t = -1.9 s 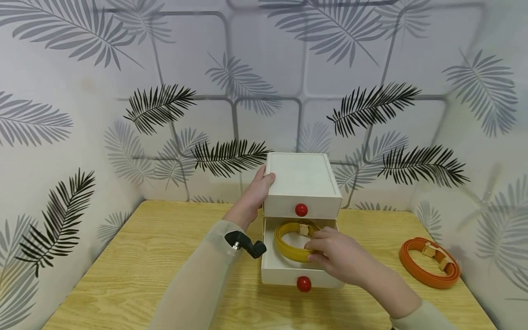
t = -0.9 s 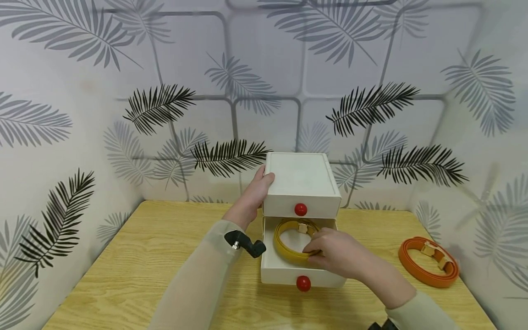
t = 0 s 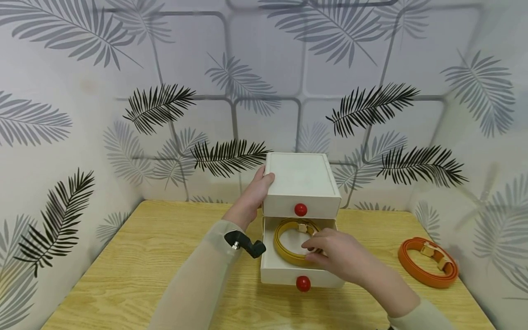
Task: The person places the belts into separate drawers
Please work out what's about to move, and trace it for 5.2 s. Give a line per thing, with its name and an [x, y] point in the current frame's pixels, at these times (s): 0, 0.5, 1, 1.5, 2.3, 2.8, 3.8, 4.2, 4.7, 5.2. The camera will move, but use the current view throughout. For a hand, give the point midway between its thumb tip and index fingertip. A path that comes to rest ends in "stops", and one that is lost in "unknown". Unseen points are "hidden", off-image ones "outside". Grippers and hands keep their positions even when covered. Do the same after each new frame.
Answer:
right hand: [302, 247] [301, 245] [304, 246] [306, 249] [308, 261] [309, 276] [307, 287] [304, 287] [301, 285] [301, 283]

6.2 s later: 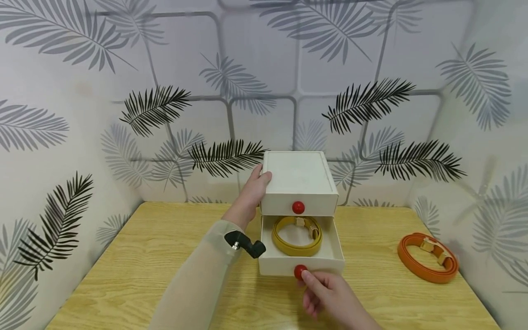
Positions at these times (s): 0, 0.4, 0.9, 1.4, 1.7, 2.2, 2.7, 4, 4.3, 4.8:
yellow coiled belt: [297, 235] [296, 232] [296, 229] [296, 226] [295, 225] [295, 222] [295, 219] hidden hidden hidden
white drawer with red knob: [300, 256] [300, 251] [299, 247] [299, 241] [298, 238] [298, 235] [298, 231] [298, 225] stops
right hand: [298, 271] [297, 264] [296, 257] [294, 250] [293, 248] [293, 241] [294, 236] [294, 230] stops

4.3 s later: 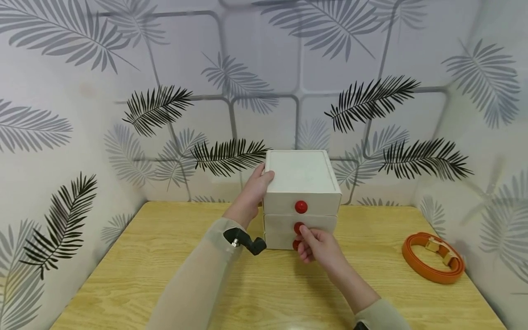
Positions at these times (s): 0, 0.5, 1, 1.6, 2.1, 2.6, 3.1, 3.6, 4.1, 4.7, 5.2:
right hand: [296, 229] [297, 227] [297, 227] [296, 229] [301, 236] [301, 241] [299, 242] [297, 242] stops

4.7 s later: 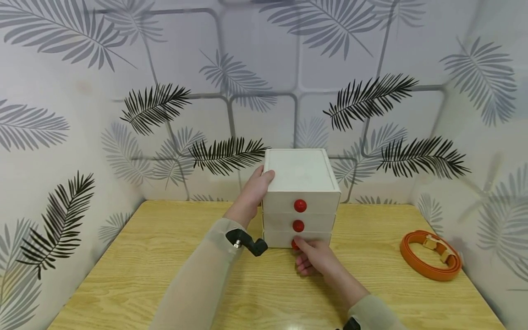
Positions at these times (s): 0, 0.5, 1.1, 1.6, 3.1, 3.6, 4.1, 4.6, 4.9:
white drawer with red knob: [296, 241] [297, 241] [296, 241] [297, 244] [297, 250] [298, 253] [298, 257] [298, 260] [298, 262]
right hand: [294, 240] [293, 241] [293, 241] [293, 244] [293, 259] [294, 265] [293, 272] [294, 278] [295, 282]

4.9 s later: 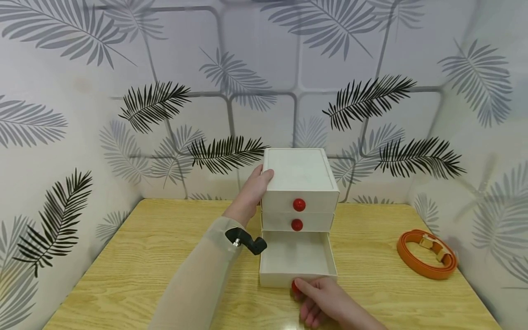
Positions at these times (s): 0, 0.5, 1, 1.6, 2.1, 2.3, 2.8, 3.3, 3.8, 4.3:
right hand: [293, 281] [295, 286] [295, 287] [296, 287] [298, 287] [301, 288] [314, 287] [333, 284] [346, 270] [355, 258]

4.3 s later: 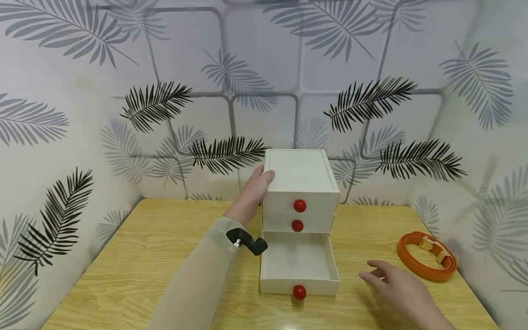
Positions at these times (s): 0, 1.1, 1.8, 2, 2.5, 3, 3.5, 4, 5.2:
orange coiled belt: [427, 256] [427, 256] [427, 256] [427, 256] [427, 256] [427, 255] [426, 255] [427, 255] [413, 248]
right hand: [355, 259] [387, 249] [399, 249] [401, 251] [401, 253] [405, 258] [406, 261] [407, 262] [397, 259]

